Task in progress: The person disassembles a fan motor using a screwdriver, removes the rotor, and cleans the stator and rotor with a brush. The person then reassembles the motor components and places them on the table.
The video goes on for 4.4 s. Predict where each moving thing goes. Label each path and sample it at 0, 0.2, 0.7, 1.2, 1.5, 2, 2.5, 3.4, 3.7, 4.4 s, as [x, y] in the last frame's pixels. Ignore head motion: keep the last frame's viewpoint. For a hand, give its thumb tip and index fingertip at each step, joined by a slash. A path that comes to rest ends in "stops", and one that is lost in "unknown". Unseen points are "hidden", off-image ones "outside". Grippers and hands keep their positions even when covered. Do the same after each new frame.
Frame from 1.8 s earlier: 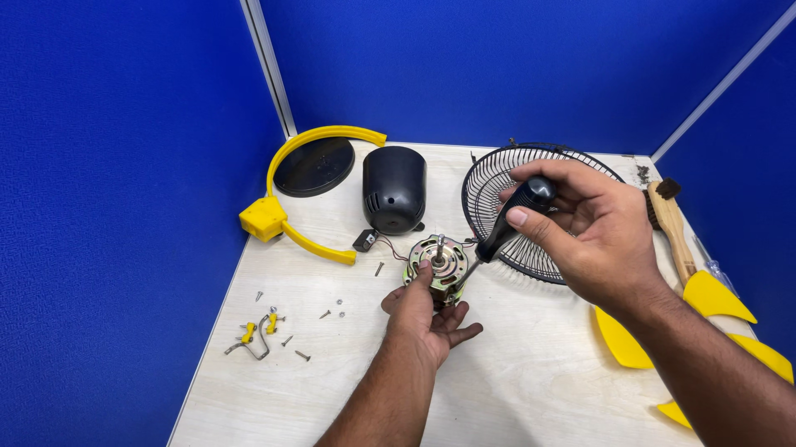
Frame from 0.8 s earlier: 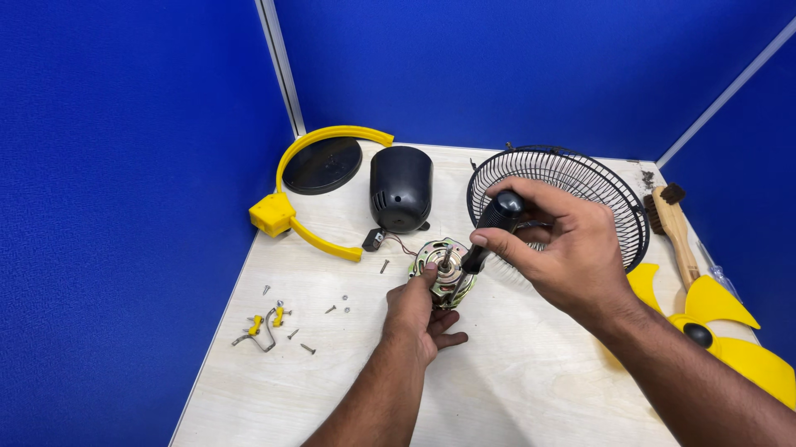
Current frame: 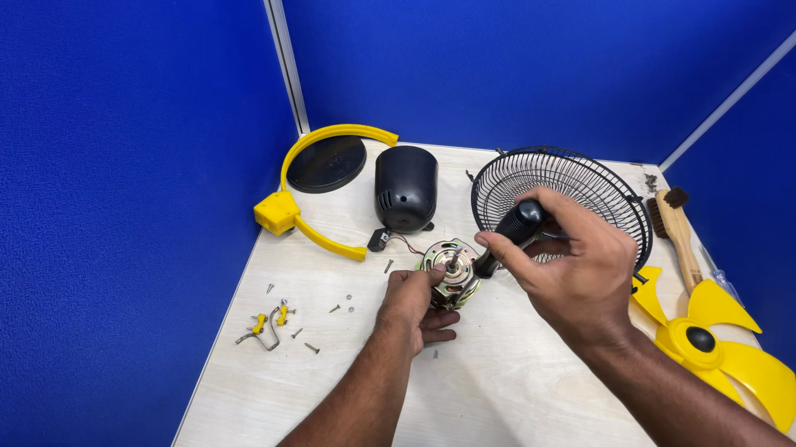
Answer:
left hand: [441, 267]/[427, 279] [444, 269]/[424, 279] [446, 275]/[423, 282] [451, 275]/[428, 273] [448, 256]/[422, 263] [455, 253]/[432, 261] [459, 252]/[444, 262] stops
right hand: [486, 237]/[513, 200] [476, 240]/[511, 208] [468, 256]/[488, 216] [480, 259]/[484, 216] [488, 240]/[495, 205] [501, 235]/[501, 205] [528, 226]/[524, 193] [502, 230]/[503, 200] [506, 234]/[513, 192] [495, 247]/[497, 211]

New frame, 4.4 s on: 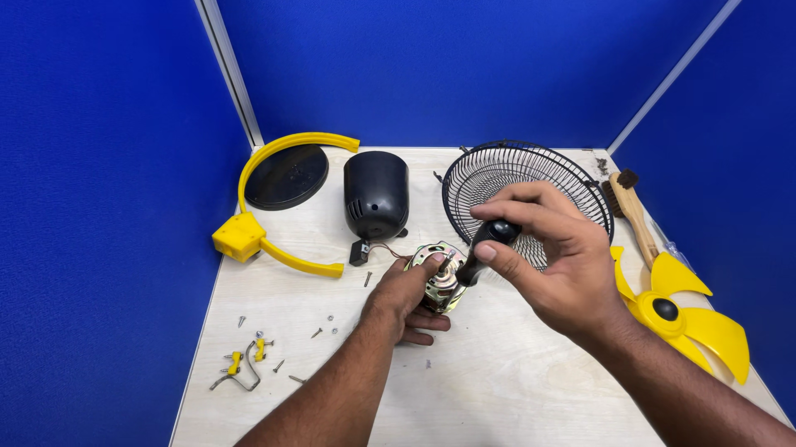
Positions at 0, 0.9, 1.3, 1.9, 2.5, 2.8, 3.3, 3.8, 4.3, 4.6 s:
left hand: [439, 257]/[424, 262] [440, 256]/[424, 263] [440, 259]/[415, 264] [442, 255]/[392, 273] [437, 255]/[398, 289] [439, 255]/[410, 290] [443, 257]/[421, 293] stops
right hand: [481, 253]/[477, 214] [490, 240]/[479, 201] [494, 243]/[486, 216] [495, 241]/[485, 213] [491, 240]/[482, 209] [486, 241]/[481, 206] [483, 239]/[481, 212] [486, 239]/[483, 216] [484, 240]/[480, 215] [502, 242]/[480, 219]

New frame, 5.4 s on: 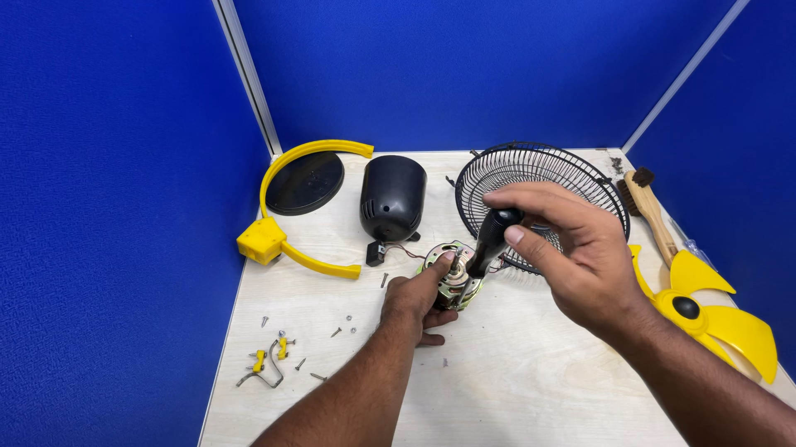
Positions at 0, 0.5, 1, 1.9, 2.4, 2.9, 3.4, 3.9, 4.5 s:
right hand: [508, 235]/[491, 202] [491, 242]/[489, 204] [496, 240]/[490, 200] [497, 236]/[488, 202] [495, 233]/[486, 200] [492, 237]/[489, 208] [501, 236]/[499, 202] [507, 233]/[493, 211] [499, 228]/[498, 195]

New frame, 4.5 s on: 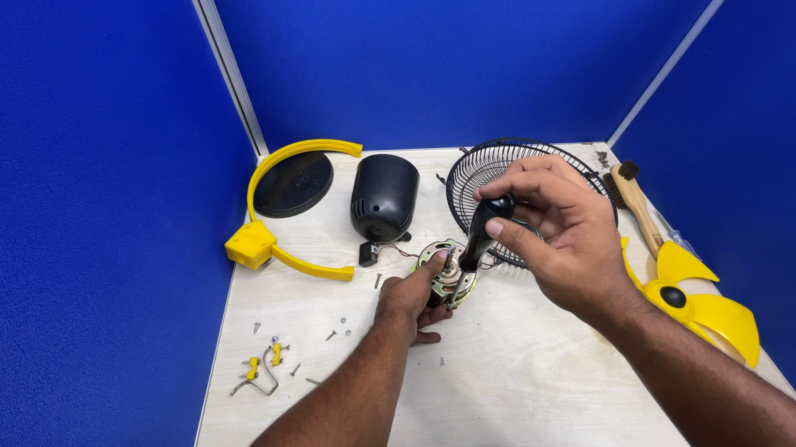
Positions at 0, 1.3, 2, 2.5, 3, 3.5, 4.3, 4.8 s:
black-handled screwdriver: [475, 246] [477, 245] [474, 246] [492, 233] [506, 238] [561, 274] [527, 331] [530, 338]
left hand: [444, 253]/[440, 293] [446, 255]/[443, 294] [443, 251]/[440, 295] [438, 252]/[445, 297] [438, 296]/[442, 296] [451, 342]/[439, 332] [356, 341]/[333, 324] [350, 342]/[340, 322]
right hand: [490, 226]/[488, 193] [496, 226]/[483, 179] [486, 238]/[476, 188] [499, 223]/[513, 158] [521, 218]/[539, 159] [584, 250]/[602, 211] [562, 309]/[567, 305] [565, 315]/[568, 309]

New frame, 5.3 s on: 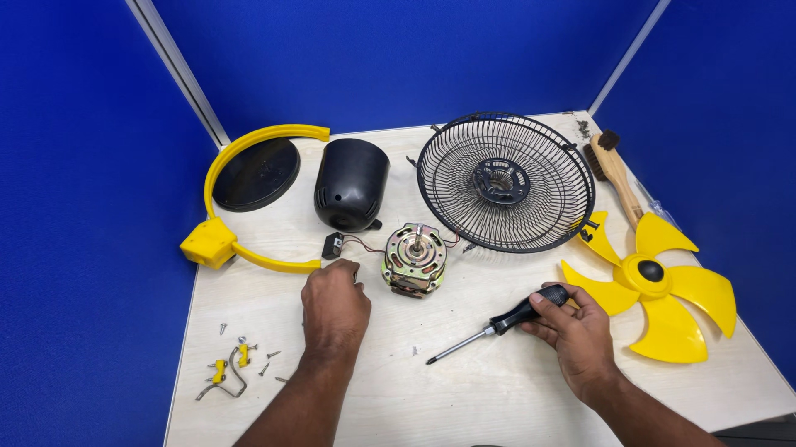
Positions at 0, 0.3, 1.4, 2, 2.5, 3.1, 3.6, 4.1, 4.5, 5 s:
metal motor front cover: [415, 252] [415, 252] [415, 252] [415, 252] [422, 259] [421, 251] [430, 201] [317, 275] [332, 202] [319, 199]
black plastic motor housing: [351, 184] [351, 184] [351, 184] [351, 184] [351, 184] [351, 184] [351, 184] [351, 184] [358, 157] [357, 144]
left hand: [358, 287]/[354, 270] [364, 300]/[369, 285] [336, 339]/[332, 327] [282, 368]/[278, 360] [434, 305]/[412, 219] [432, 294]/[411, 225] [454, 236]/[409, 174] [297, 243]/[313, 244] [310, 176]/[326, 174] [309, 193]/[314, 187]
right hand: [537, 296]/[543, 290] [537, 298]/[542, 291] [542, 296]/[548, 292] [540, 293]/[545, 291] [535, 286]/[544, 290] [532, 286]/[549, 271] [527, 277]/[543, 276] [520, 267]/[525, 262] [485, 233]/[485, 230] [452, 276]/[464, 236]

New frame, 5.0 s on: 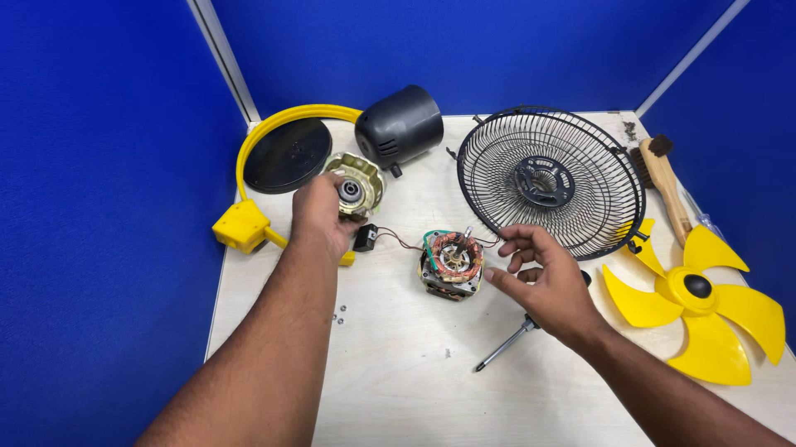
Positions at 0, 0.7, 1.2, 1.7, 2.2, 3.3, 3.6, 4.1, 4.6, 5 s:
metal motor front cover: [353, 186] [334, 201] [324, 203] stops
copper-wound stator: [451, 261] [447, 260] [464, 235] [458, 184] [389, 211] [405, 224] stops
rotor with steel shaft: [460, 248] [460, 248] [460, 248] [460, 248] [448, 265] [467, 246] [482, 246] [485, 262] [478, 263] [468, 269]
metal motor rear cover: [448, 292] [448, 292] [440, 271] [444, 277] [444, 277] [444, 277] [444, 277] [505, 324] [445, 313] [418, 300]
left hand: [339, 179]/[343, 173] [339, 208]/[295, 181] [447, 300]/[402, 245] [398, 203]/[402, 182] [356, 209]/[355, 192] [435, 251]/[424, 255] [469, 299]/[431, 288] [480, 311]/[452, 316] [417, 307]/[408, 319] [388, 311]/[386, 317]
right hand: [485, 276]/[500, 236] [430, 302]/[464, 223] [437, 274]/[465, 224] [440, 204]/[465, 162] [446, 255]/[439, 243] [499, 225]/[489, 229] [520, 229]/[511, 234] [526, 258]/[522, 252] [522, 258]/[512, 256] [512, 263]/[497, 275]

